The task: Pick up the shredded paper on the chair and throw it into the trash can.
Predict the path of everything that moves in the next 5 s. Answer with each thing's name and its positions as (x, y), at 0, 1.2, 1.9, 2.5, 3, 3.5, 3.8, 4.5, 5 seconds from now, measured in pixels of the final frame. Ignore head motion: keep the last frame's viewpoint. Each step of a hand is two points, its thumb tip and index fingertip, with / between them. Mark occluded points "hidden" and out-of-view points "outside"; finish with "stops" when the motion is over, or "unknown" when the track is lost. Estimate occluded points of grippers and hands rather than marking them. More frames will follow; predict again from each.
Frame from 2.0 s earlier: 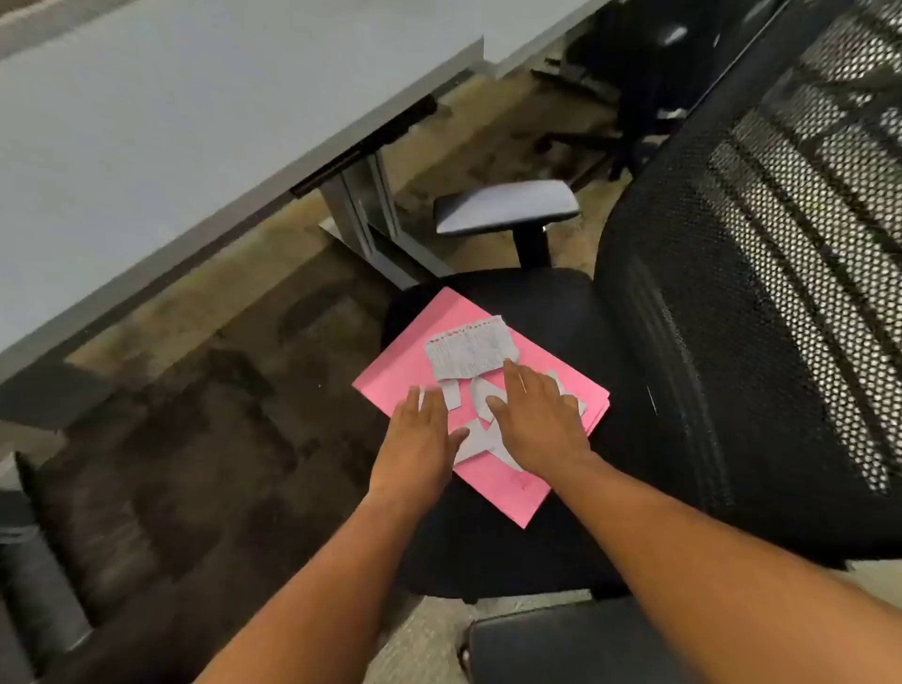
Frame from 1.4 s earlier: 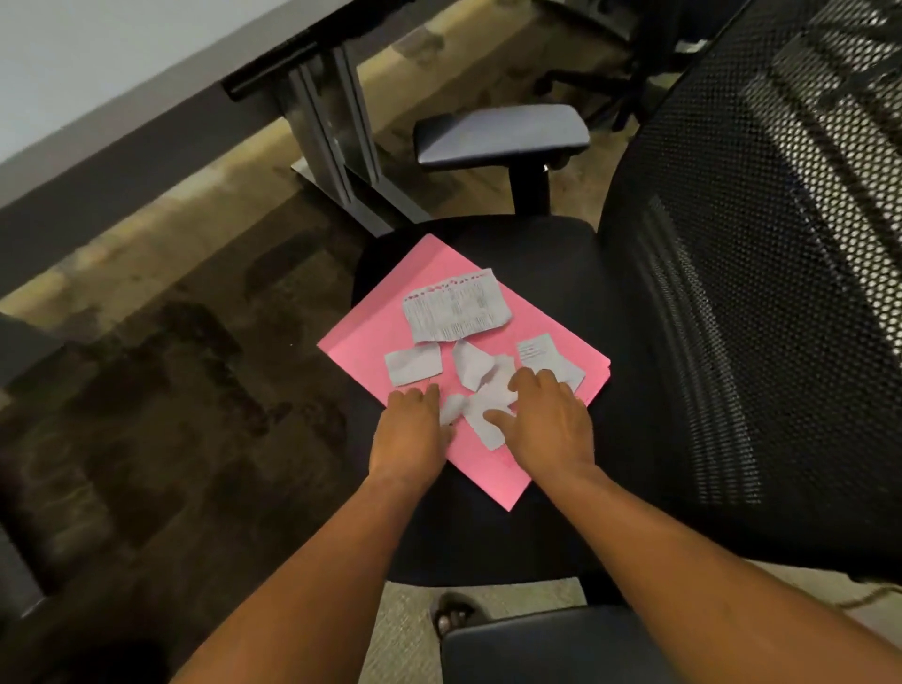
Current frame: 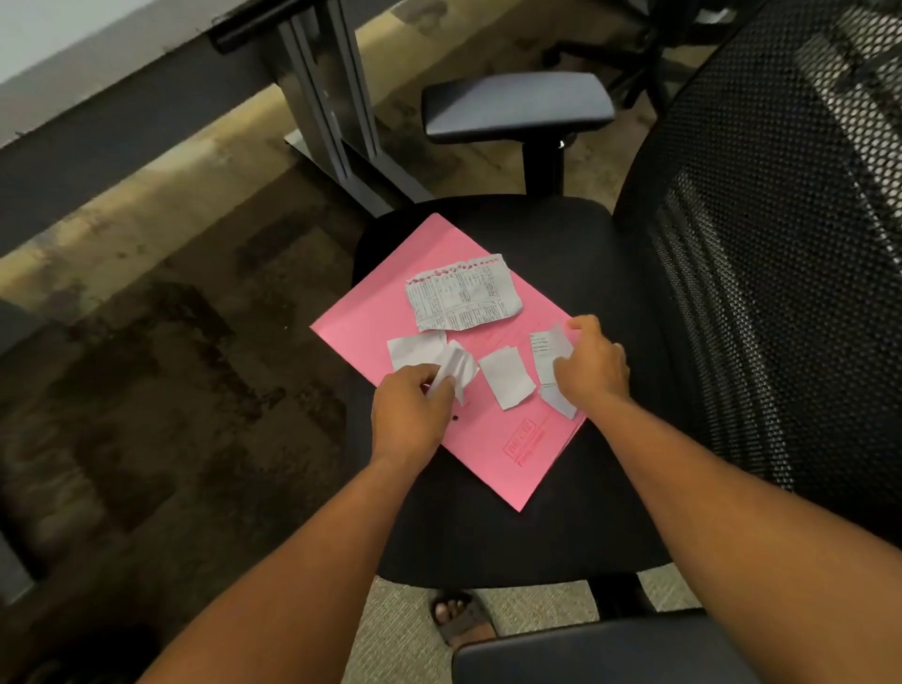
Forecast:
small crumpled white paper scraps: (452, 368) (64, 610) outside outside outside hidden hidden hidden hidden
torn white paper scraps: (554, 358) (167, 527) outside outside outside hidden hidden hidden hidden
torn written notepaper with small scrap: (462, 293) (462, 293) (462, 293) (462, 293) (462, 293) (462, 293) (462, 293) (462, 293) (483, 288)
left hand: (444, 378)/(452, 395) (99, 595)/(114, 596) outside outside outside (167, 513)/(179, 511) (343, 433)/(346, 418) (429, 351)/(420, 321) (465, 282)/(455, 280)
right hand: (556, 362)/(569, 328) (187, 504)/(205, 474) outside outside (55, 637)/(60, 619) (227, 489)/(227, 478) (448, 393)/(449, 378) (565, 374)/(583, 367) (565, 378)/(578, 371)

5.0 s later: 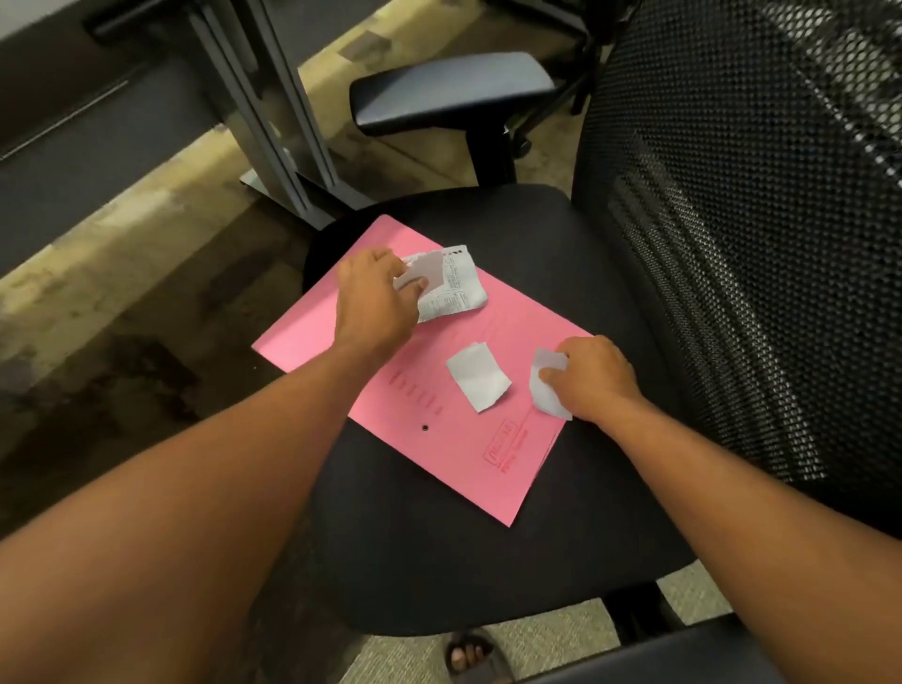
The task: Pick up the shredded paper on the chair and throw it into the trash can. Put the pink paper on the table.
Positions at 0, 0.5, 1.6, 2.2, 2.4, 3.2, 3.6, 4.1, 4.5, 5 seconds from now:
torn written notepaper with small scrap: (443, 283) (443, 292) (189, 483) outside outside outside outside outside outside hidden
pair of white paper scraps: (550, 384) (491, 373) (203, 490) outside outside outside hidden hidden hidden hidden
left hand: (418, 275)/(409, 276) (408, 301)/(405, 290) (120, 525)/(113, 521) outside outside outside outside outside (240, 505)/(236, 497) (385, 426)/(387, 466)
right hand: (544, 368)/(558, 360) (484, 358)/(499, 355) (188, 490)/(223, 459) outside outside outside outside (21, 624)/(35, 602) (295, 405)/(302, 385) (504, 321)/(511, 299)

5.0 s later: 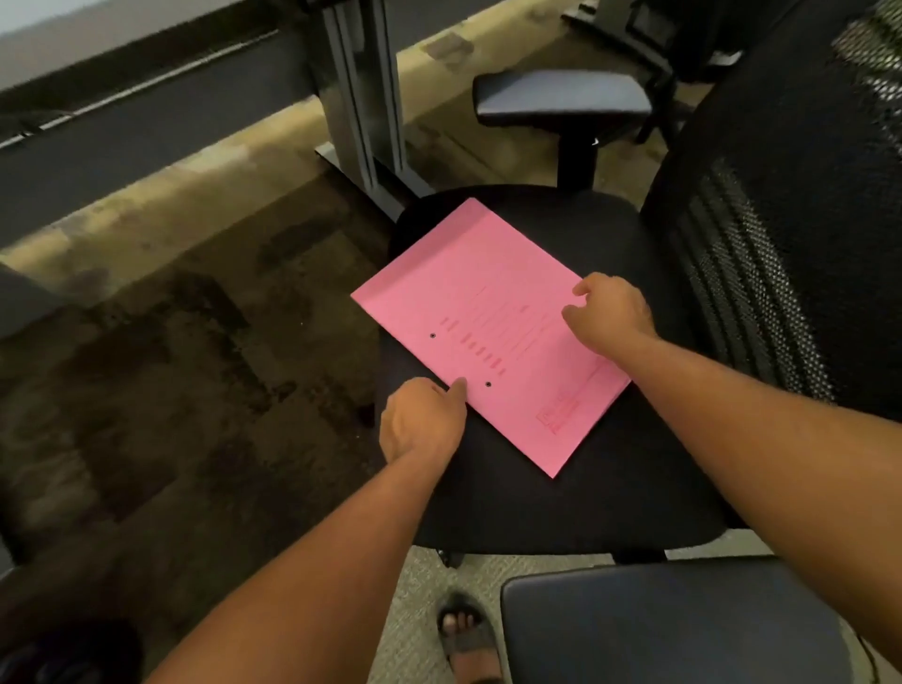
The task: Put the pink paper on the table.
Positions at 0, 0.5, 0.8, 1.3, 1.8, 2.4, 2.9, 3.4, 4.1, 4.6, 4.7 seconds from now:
pink paper folder: (500, 333) (503, 340) (482, 304) (341, 31) outside hidden outside outside outside outside outside
left hand: (458, 375)/(454, 409) (452, 377)/(452, 386) (413, 356)/(414, 361) (136, 71)/(130, 81) unknown
right hand: (571, 307)/(578, 291) (595, 317)/(593, 320) (590, 300)/(582, 300) (553, 47)/(534, 60) outside outside outside outside outside outside outside

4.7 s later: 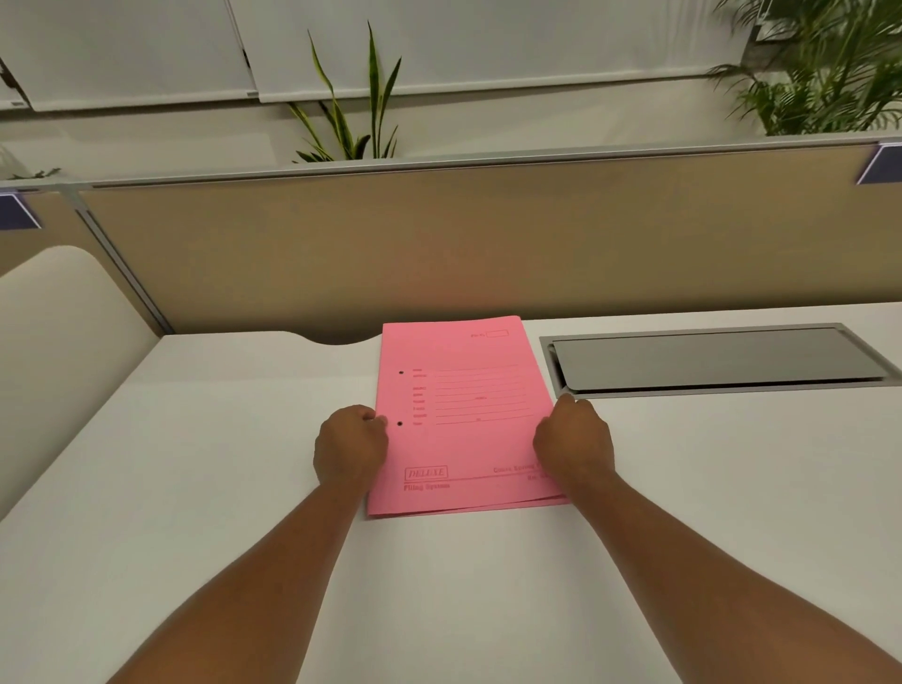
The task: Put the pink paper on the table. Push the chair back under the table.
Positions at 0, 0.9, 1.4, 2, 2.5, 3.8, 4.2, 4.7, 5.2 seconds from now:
left hand: (376, 416)/(379, 423) (384, 443)/(359, 427) (396, 600)/(393, 560) unknown
right hand: (558, 423)/(560, 417) (557, 429)/(570, 421) (575, 573)/(585, 540) unknown

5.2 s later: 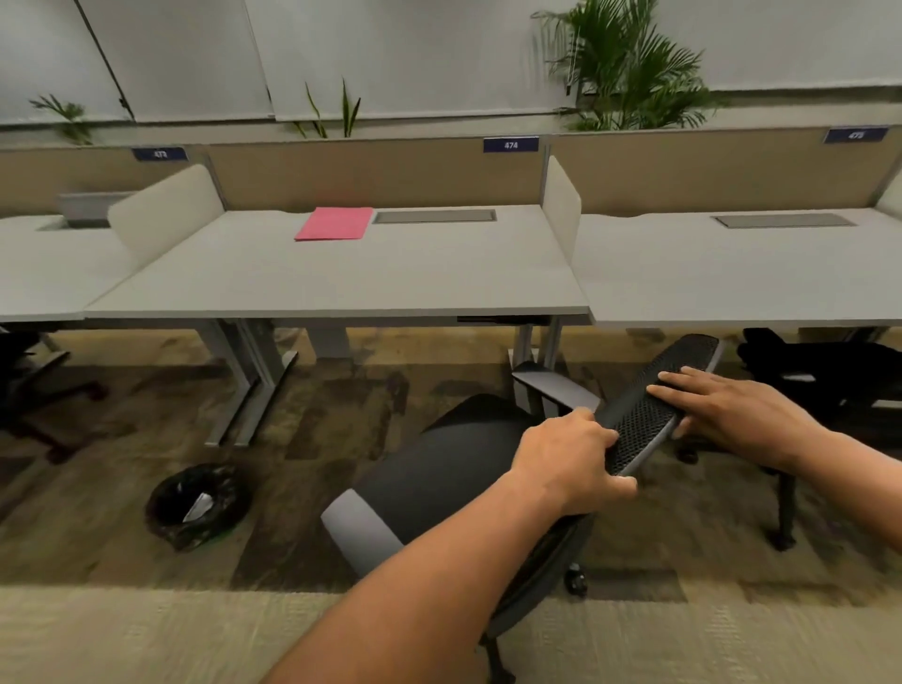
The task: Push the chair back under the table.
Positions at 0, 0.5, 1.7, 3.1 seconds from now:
black mesh office chair: (514, 501) (456, 479) (292, 380) (264, 330)
left hand: (638, 476)/(614, 435) (504, 437)/(491, 404) (251, 328)/(263, 318) (230, 286)/(235, 283)
right hand: (676, 429)/(646, 382) (558, 409)/(549, 371) (321, 329)/(341, 316) (299, 285)/(306, 285)

